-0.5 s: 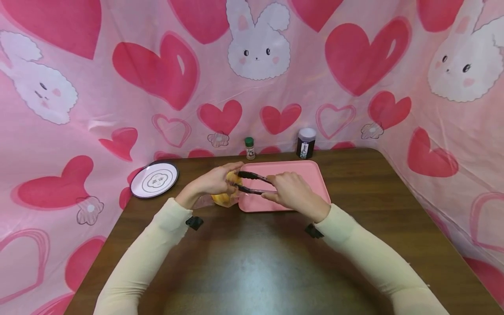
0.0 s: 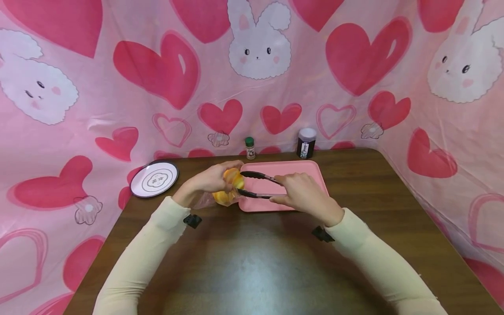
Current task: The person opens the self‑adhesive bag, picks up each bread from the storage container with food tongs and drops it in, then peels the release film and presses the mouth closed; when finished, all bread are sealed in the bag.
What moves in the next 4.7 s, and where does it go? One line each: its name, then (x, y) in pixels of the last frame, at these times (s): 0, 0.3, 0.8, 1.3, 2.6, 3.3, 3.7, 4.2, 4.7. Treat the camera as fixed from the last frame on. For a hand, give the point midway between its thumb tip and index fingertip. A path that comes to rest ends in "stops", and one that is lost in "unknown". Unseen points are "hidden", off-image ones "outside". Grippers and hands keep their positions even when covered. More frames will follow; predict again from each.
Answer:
black-tipped metal food tongs: (264, 186) (266, 184) (265, 186) (263, 185) (260, 186) (263, 186) (280, 183) (316, 171) (343, 171)
left hand: (237, 177) (237, 176) (238, 177) (244, 180) (243, 178) (238, 177) (235, 176) (234, 173) (229, 170)
right hand: (274, 194) (278, 190) (274, 190) (271, 190) (264, 192) (269, 190) (286, 186) (323, 175) (347, 175)

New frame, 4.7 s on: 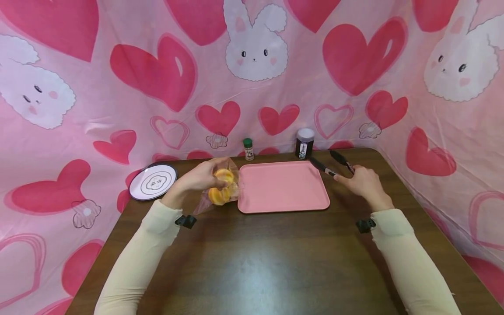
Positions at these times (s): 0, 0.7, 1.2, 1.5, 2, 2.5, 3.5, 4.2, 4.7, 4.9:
black-tipped metal food tongs: (340, 171) (348, 184) (350, 187) (350, 188) (354, 198) stops
clear plastic bag with bread: (221, 188) (219, 189) (221, 184) (221, 184) (230, 186) (236, 184) (241, 184) stops
golden striped croissant: (224, 176) (220, 179) (219, 174) (220, 173) (229, 173) (235, 173) (242, 175) stops
left hand: (227, 171) (217, 166) (211, 158) (213, 155) (222, 155) (228, 154) (238, 153) stops
right hand: (345, 175) (355, 186) (355, 194) (355, 193) (332, 175) (281, 191) (247, 184) (250, 179) stops

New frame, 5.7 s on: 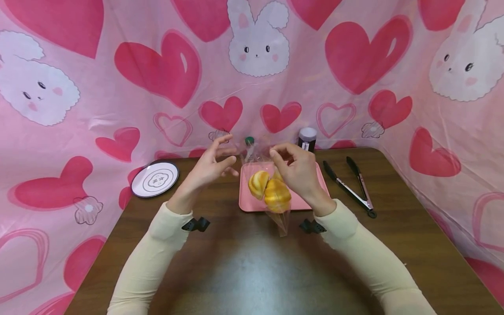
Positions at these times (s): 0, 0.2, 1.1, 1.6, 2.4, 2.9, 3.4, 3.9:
clear plastic bag with bread: (268, 184) (271, 184) (275, 176) (272, 171) (265, 177) (254, 185) (252, 187) (250, 191)
golden striped croissant: (259, 184) (262, 185) (271, 186) (268, 179) (262, 187) (252, 199) (254, 200) (254, 203)
left hand: (233, 148) (231, 151) (237, 162) (232, 148) (235, 140) (243, 145) (243, 148) (248, 150)
right hand: (271, 153) (276, 152) (297, 141) (310, 138) (305, 148) (305, 146) (280, 155) (253, 156)

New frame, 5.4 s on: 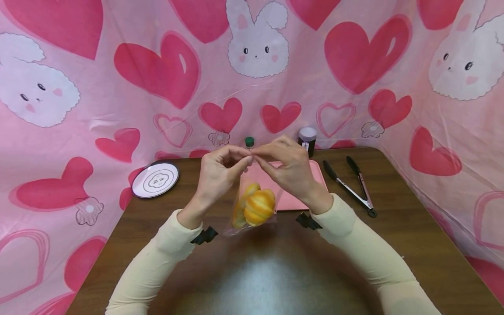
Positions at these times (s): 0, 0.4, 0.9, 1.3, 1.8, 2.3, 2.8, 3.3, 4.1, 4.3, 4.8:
thin clear release film strip: hidden hidden hidden hidden hidden hidden hidden hidden (260, 153) (266, 150) (276, 142)
right hand: (253, 156) (254, 158) (259, 157) (256, 159) (255, 160) (256, 159) (256, 157) (260, 156) (265, 149) (273, 142) (294, 129)

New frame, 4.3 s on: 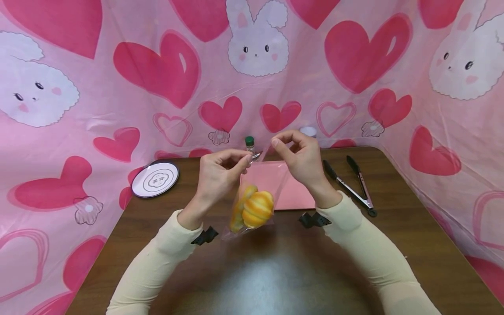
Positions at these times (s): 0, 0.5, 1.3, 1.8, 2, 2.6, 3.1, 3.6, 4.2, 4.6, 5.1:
clear plastic bag with bread: (254, 196) (253, 191) (242, 188) (238, 185) (238, 184) (243, 183) (238, 183) (220, 188) stops
golden striped croissant: (258, 209) (254, 205) (241, 204) (237, 200) (237, 199) (243, 196) (239, 197) (223, 196) stops
thin clear release film strip: (266, 150) (276, 142) (304, 138) (325, 135) (329, 134) (336, 133) (351, 134) (357, 161) (358, 195) (361, 198) (361, 199)
left hand: (251, 157) (243, 154) (226, 152) (216, 149) (214, 148) (216, 147) (215, 145) (203, 146) stops
right hand: (274, 142) (294, 129) (331, 118) (356, 115) (362, 116) (373, 117) (385, 115) (382, 133) (362, 164) (363, 170) (364, 173)

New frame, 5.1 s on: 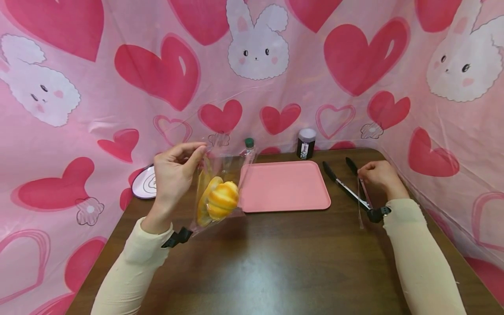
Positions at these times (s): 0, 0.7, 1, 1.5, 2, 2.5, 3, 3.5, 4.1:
clear plastic bag with bread: (221, 189) (222, 190) (221, 190) (225, 191) (235, 191) (239, 193) (264, 182) (280, 183) (280, 182)
golden striped croissant: (223, 199) (224, 200) (223, 199) (227, 201) (237, 204) (240, 207) (262, 193) (278, 197) (277, 194)
left hand: (204, 147) (205, 148) (205, 148) (211, 148) (222, 151) (225, 154) (225, 157) (235, 164) (237, 169)
right hand: (363, 174) (366, 171) (368, 169) (349, 166) (309, 165) (282, 166) (293, 153) (294, 147) (297, 145)

